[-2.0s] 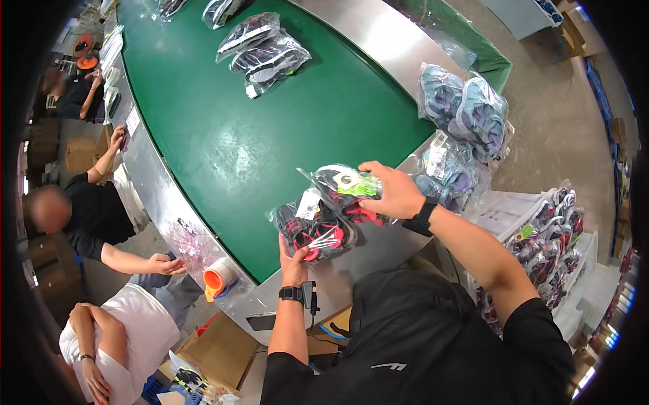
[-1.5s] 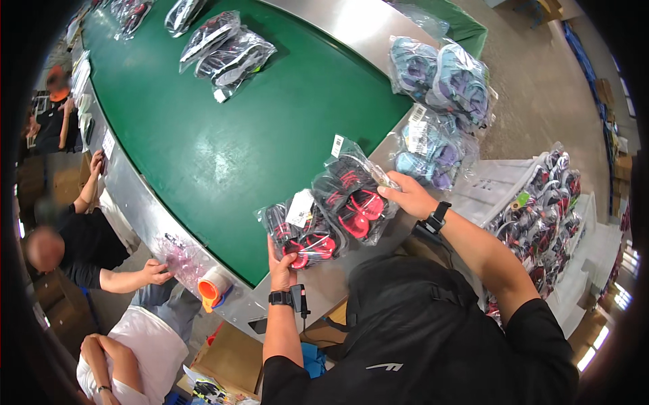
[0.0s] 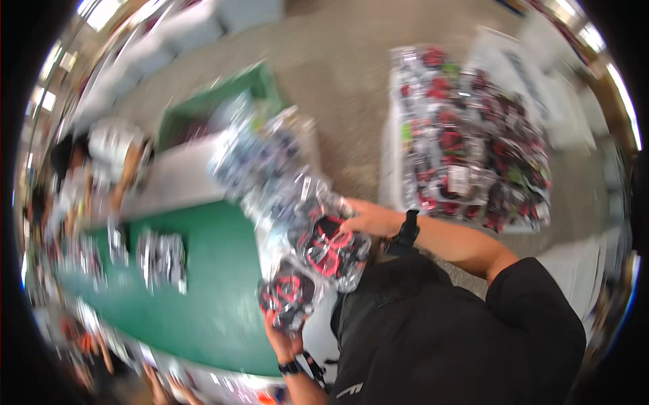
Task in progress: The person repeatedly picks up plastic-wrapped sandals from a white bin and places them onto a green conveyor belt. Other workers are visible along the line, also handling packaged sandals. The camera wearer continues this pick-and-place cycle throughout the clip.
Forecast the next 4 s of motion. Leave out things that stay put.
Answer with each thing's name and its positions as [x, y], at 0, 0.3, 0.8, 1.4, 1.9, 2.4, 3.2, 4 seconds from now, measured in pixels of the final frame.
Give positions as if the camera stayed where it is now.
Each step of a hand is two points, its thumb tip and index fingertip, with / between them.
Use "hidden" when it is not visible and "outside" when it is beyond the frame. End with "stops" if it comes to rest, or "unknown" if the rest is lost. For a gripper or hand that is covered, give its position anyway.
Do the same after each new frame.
bagged black and red sandals: [330, 246] [443, 183] [499, 134] [506, 142] [501, 144] [498, 139] hidden hidden
bagged black and red sandals: [289, 294] [324, 249] [377, 228] [484, 198] [521, 202] [486, 179] hidden hidden
bagged black and red sandals: [170, 260] [170, 260] [170, 260] [170, 260] [170, 260] [170, 260] [170, 260] [205, 245]
left hand: [264, 312]/[279, 302] [294, 261]/[306, 251] [348, 241]/[353, 235] [481, 201]/[459, 178] [478, 144]/[469, 139] [477, 139]/[465, 127] [319, 248]/[311, 246] [212, 254]/[198, 256]
right hand: [343, 230]/[327, 212] [454, 186]/[446, 175] [505, 153]/[494, 149] [502, 204]/[486, 185] [530, 220]/[521, 209] [482, 202]/[477, 200] [493, 187]/[491, 183] [407, 227]/[403, 216]

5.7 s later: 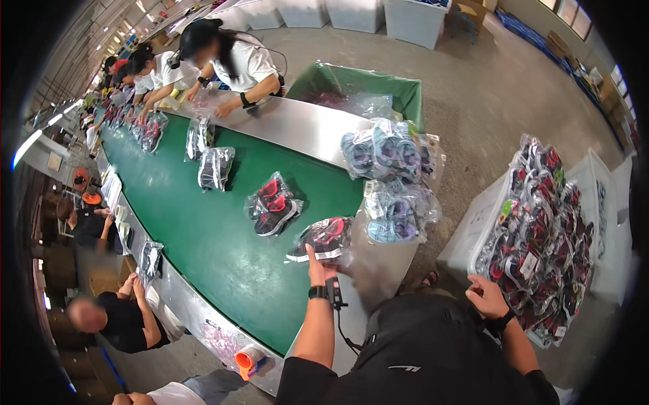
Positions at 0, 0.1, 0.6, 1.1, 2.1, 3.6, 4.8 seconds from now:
bagged black and red sandals: [322, 240] [323, 241] [418, 240] [539, 262] [591, 223] hidden [583, 218]
bagged black and red sandals: [273, 205] [273, 205] [273, 205] [273, 205] [273, 205] [303, 217] [547, 275]
left hand: [305, 247]/[322, 244] [308, 240]/[321, 238] [357, 237]/[376, 227] [464, 244]/[475, 244] [466, 284]/[454, 274] [304, 229]/[306, 235] [485, 269]/[483, 233]
right hand: [469, 297]/[471, 281] [470, 295]/[471, 279] [488, 275]/[485, 259] [530, 299]/[545, 260] [591, 229]/[584, 229] [486, 322]/[485, 318] [511, 286]/[515, 261]

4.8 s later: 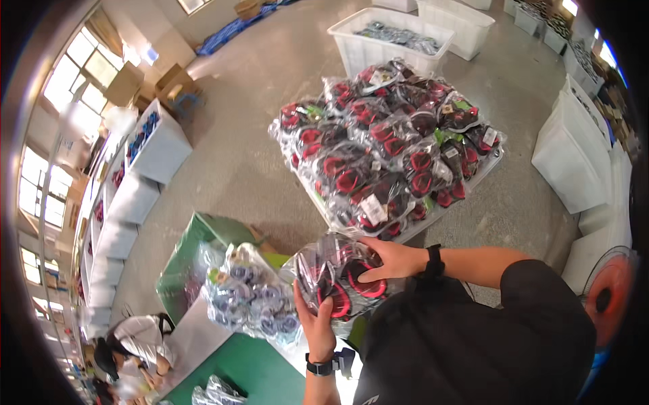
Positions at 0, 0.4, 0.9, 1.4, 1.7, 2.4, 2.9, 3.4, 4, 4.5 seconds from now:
bagged black and red sandals: [338, 275] [425, 122] [421, 62] [402, 72] [404, 69] hidden hidden hidden hidden hidden
bagged black and red sandals: hidden hidden hidden hidden hidden outside outside outside outside [287, 398]
left hand: [325, 306]/[297, 285] [368, 241]/[357, 231] [376, 262]/[359, 265] [378, 289]/[359, 294] [381, 280]/[365, 284] [355, 309]/[347, 309] [306, 391]/[304, 395] outside outside [293, 404]/[300, 403]
right hand: [358, 282]/[347, 249] [442, 116]/[433, 120] [431, 60]/[429, 67] [397, 82]/[415, 90] [404, 79]/[411, 85] [434, 123]/[426, 127] [354, 248]/[348, 248] [330, 286]/[326, 282] [344, 294]/[339, 288] [346, 299]/[341, 293]

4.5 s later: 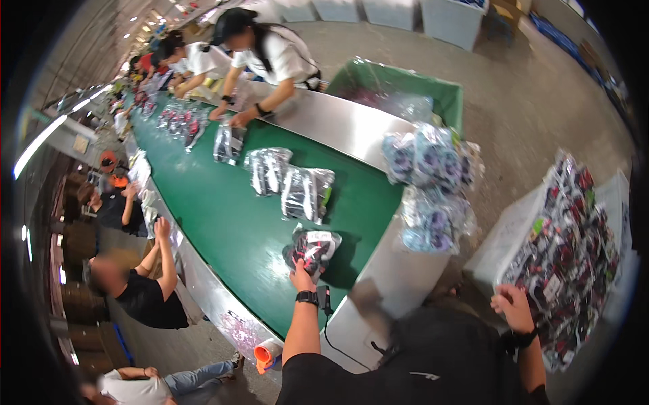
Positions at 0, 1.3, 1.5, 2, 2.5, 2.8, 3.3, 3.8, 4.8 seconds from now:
bagged black and red sandals: [312, 252] [612, 308] [618, 300] [606, 296] hidden hidden hidden hidden hidden
bagged black and red sandals: [307, 193] [307, 193] [307, 193] [307, 193] [307, 193] [307, 193] [334, 209] [349, 213] [382, 255]
left hand: [302, 258]/[300, 261] [572, 307]/[575, 286] [560, 300]/[560, 284] [526, 302]/[523, 287] [493, 299]/[490, 284] [420, 278]/[412, 268] [324, 221]/[305, 218] [345, 226]/[334, 226] [371, 261]/[350, 254]
right hand: [499, 298]/[497, 289] [596, 315]/[596, 309] [608, 308]/[605, 310] [594, 296]/[591, 298] [585, 307]/[594, 298] [574, 331]/[573, 332] [515, 352]/[515, 350] [523, 328]/[524, 325] [511, 311]/[510, 309]

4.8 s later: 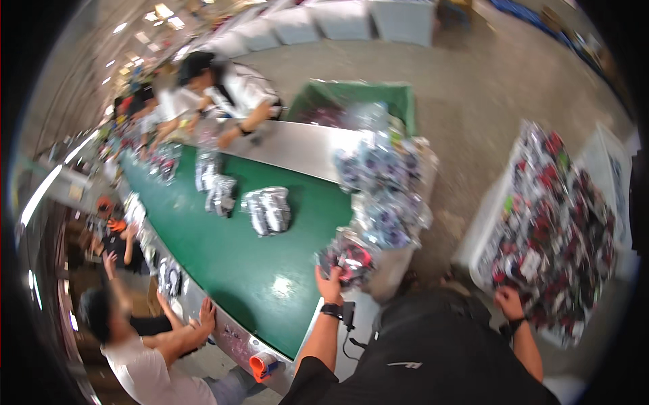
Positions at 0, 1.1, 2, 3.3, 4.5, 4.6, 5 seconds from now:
bagged black and red sandals: [347, 260] [604, 295] [595, 295] hidden [594, 295] stops
bagged black and red sandals: [266, 210] [266, 210] [266, 210] [289, 218] [341, 269] [343, 270] [384, 251]
left hand: [339, 267]/[321, 264] [551, 275]/[549, 262] [488, 284]/[483, 273] [279, 225]/[267, 223] [344, 232]/[327, 219] [348, 231]/[330, 217] [384, 236]/[365, 212]
right hand: [497, 295]/[496, 294] [594, 307]/[592, 295] [583, 301]/[577, 303] [495, 317]/[495, 317] [479, 307]/[482, 304] [480, 309]/[482, 308] [496, 305]/[494, 301]

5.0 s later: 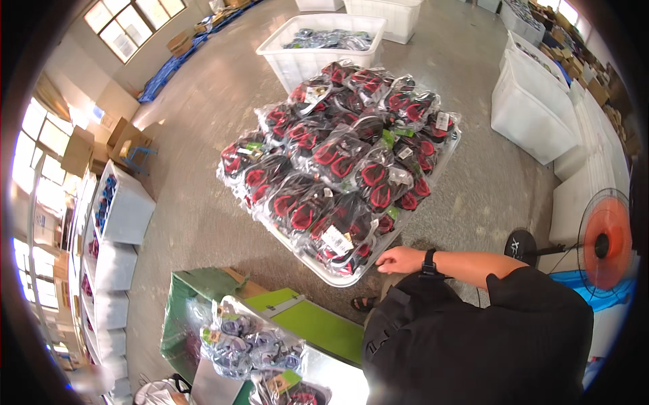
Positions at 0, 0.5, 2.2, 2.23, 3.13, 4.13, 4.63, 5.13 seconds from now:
bagged black and red sandals: [289, 391] [415, 172] [468, 100] [466, 99] [436, 120] [435, 121] [435, 121] hidden
left hand: [276, 389]/[259, 389] [374, 205]/[346, 187] [403, 114]/[394, 89] [403, 114]/[393, 88] [404, 118]/[399, 96] [364, 196]/[360, 190] [338, 319]/[328, 317] [327, 388]/[321, 390]
right hand: [380, 271]/[378, 265] [416, 190]/[395, 180] [465, 122]/[468, 122] [462, 122]/[466, 121] [436, 150]/[440, 147] [461, 194]/[464, 192] [444, 209]/[443, 207] [401, 243]/[400, 241]

